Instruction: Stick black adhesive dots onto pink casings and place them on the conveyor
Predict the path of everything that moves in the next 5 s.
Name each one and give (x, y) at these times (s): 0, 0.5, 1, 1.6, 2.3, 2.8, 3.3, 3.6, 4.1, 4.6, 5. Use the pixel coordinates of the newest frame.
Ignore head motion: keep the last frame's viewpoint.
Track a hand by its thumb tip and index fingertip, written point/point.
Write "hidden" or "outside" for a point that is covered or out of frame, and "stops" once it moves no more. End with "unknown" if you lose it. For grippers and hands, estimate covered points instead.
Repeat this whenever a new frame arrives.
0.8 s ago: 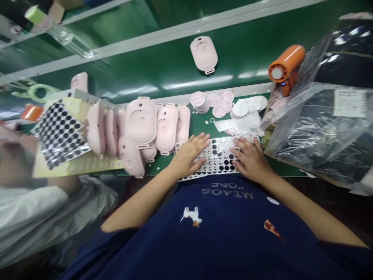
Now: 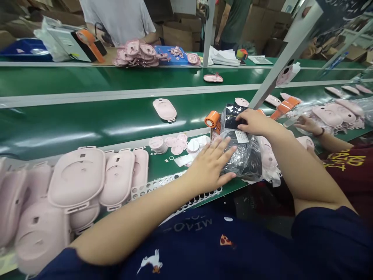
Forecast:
bunch of black adhesive dot sheets: (234, 124) (238, 121) (240, 116) (250, 74) (170, 157) (167, 137) (161, 132) (148, 149) (159, 154) (161, 161) (158, 164)
black adhesive dot sheet: hidden hidden hidden hidden (240, 114) (212, 90) (165, 132) hidden hidden hidden hidden
left hand: (234, 177)/(234, 151) (234, 177)/(239, 160) (232, 177)/(239, 161) (232, 178)/(230, 146) (167, 165)/(169, 161) (169, 147)/(168, 145) (172, 147)/(172, 142) (158, 155)/(148, 149) (160, 163)/(159, 155) (162, 171)/(163, 162) (159, 176)/(160, 168)
right hand: (238, 125)/(233, 119) (229, 103)/(233, 108) (235, 88)/(239, 94) (254, 14)/(263, 54) (236, 103)/(239, 98) (208, 86)/(210, 85) (171, 132)/(175, 117) (230, 106)/(232, 104) (232, 103)/(234, 107) (234, 125)/(233, 121) (231, 117)/(236, 114)

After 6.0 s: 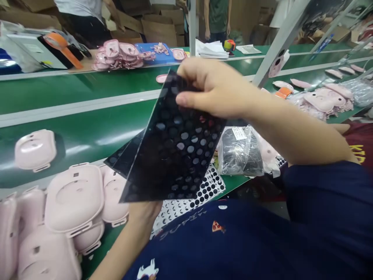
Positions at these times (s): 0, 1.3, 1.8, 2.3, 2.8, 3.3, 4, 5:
bunch of black adhesive dot sheets: (124, 159) (156, 177) (158, 177) (148, 174) (152, 161) (128, 176) (141, 175) (150, 187)
black adhesive dot sheet: (175, 144) (167, 171) (170, 172) (161, 170) (141, 145) (129, 157) (138, 153) hidden
black adhesive dot sheet: hidden (235, 118) (236, 108) (246, 2) (162, 158) (137, 189) (224, 150) (198, 179)
left hand: (151, 166)/(148, 154) (151, 190)/(143, 178) (152, 189)/(148, 180) (141, 185)/(131, 176) (130, 200)/(141, 171) (95, 213)/(106, 190) (83, 222)/(83, 190) (58, 233)/(80, 207)
right hand: (175, 92)/(181, 88) (219, 99)/(225, 105) (220, 82)/(226, 87) outside (130, 66)/(172, 95) (144, 195)/(163, 171) (221, 148)/(224, 135) (188, 178)/(196, 157)

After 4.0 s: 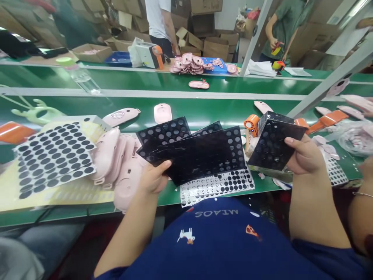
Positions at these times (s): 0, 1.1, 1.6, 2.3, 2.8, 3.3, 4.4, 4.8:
bunch of black adhesive dot sheets: (192, 151) (198, 161) (147, 147) (205, 173) (212, 174) (209, 176) stops
black adhesive dot sheet: (275, 145) (243, 164) (226, 167) (210, 170) (225, 172) (225, 172) hidden hidden
black adhesive dot sheet: hidden hidden hidden hidden hidden (275, 128) (295, 81) (318, 98)
left hand: (173, 160)/(167, 144) (156, 163)/(159, 155) (144, 158)/(138, 148) unknown
right hand: (279, 139)/(281, 131) (242, 157)/(246, 146) unknown

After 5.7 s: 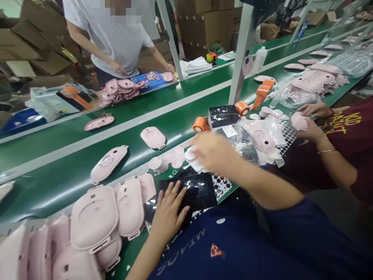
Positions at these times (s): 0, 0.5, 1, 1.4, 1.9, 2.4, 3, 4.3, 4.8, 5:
clear plastic bag: (238, 144) (236, 153) (233, 148) (235, 150) (239, 149) (244, 149) (244, 149) (232, 150) stops
left hand: (182, 203)/(183, 188) (188, 206)/(188, 190) (186, 207)/(188, 191) (207, 155)/(207, 143) (212, 135)/(207, 140) (208, 173)/(204, 178) (198, 171)/(195, 178) (191, 203)/(187, 185) (187, 202)/(187, 186) (186, 198)/(187, 185)
right hand: (190, 148)/(191, 148) (222, 134)/(232, 132) (216, 128)/(230, 126) (243, 125)/(237, 126) (247, 116)/(243, 119) (250, 117)/(247, 120) (251, 115)/(250, 114) (187, 212)/(179, 215) unknown

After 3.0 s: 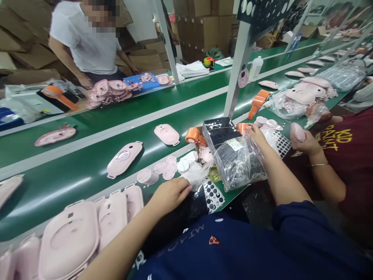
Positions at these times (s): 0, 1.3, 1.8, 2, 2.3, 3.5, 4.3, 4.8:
pink oval casing: (167, 135) (167, 135) hidden hidden hidden (92, 222) stops
black adhesive dot sheet: (173, 205) (173, 205) (173, 205) (173, 205) (173, 205) (173, 205) (169, 210) (147, 231)
left hand: (189, 186)/(186, 193) (181, 219)/(177, 199) (177, 218)/(178, 200) (176, 214)/(178, 199) (179, 218)/(178, 197) (176, 238)/(173, 213) (163, 208)/(154, 192) (142, 218)/(147, 209)
right hand: (245, 126)/(245, 124) (173, 240)/(164, 245) unknown

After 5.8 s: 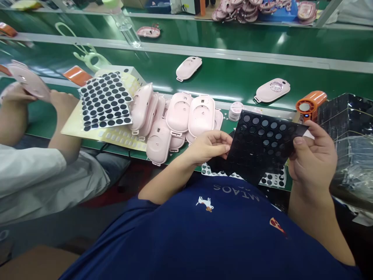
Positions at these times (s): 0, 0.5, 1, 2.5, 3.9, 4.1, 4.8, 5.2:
black adhesive dot sheet: (263, 148) (257, 147) (281, 151) hidden (285, 148) (287, 155) (313, 150) (311, 143)
left hand: (236, 152)/(230, 145) (236, 153)/(228, 148) (251, 138)/(256, 126) (250, 158)/(258, 154) (247, 128)/(247, 114) (257, 136)/(253, 138) (261, 159)/(270, 163) (257, 154)/(269, 160)
right hand: (291, 138)/(305, 123) (283, 139)/(294, 125) (272, 143)/(272, 135) (273, 168)/(261, 172) (269, 136)/(263, 137) (267, 137)/(264, 149) (276, 143)/(269, 139) (275, 145)/(270, 138)

